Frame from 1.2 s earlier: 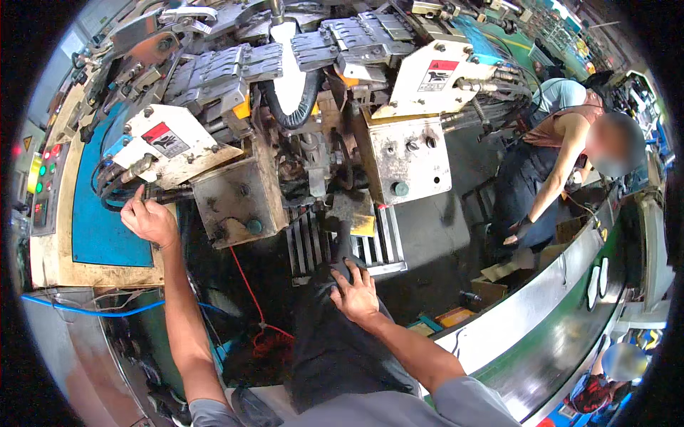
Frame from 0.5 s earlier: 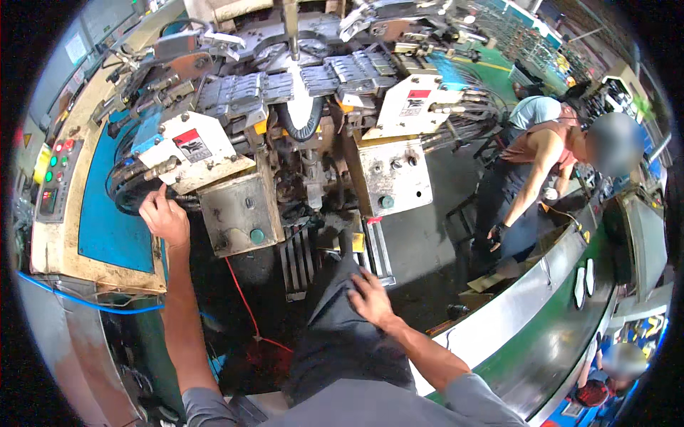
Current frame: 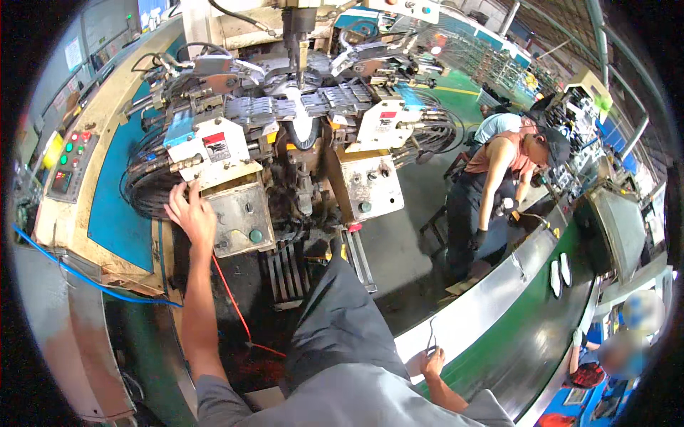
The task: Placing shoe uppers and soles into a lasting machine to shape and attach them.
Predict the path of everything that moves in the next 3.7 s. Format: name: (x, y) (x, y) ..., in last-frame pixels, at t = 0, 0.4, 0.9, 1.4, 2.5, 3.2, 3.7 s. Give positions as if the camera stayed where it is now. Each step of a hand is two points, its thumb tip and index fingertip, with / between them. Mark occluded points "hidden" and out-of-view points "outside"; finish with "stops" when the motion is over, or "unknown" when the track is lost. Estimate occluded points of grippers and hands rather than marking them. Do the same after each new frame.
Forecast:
black shoe with white insole on a last: (301, 121) (301, 121) (312, 176) (374, 318) (369, 320) (187, 378) hidden
metal lasting pliers: (432, 337) (429, 335) (428, 324) (394, 302) (369, 317) (397, 308) (403, 321)
left hand: (198, 201)/(195, 184) (276, 168)/(275, 163) (302, 173)/(295, 157) (352, 319)/(342, 291) (353, 338)/(342, 305) (205, 381)/(177, 374) (235, 326)/(236, 322)
right hand: (421, 354)/(436, 346) (427, 349)/(430, 346) (419, 333)/(418, 334) (403, 320)/(409, 313) (379, 331)/(385, 323) (392, 321)/(393, 323) (392, 332)/(403, 329)

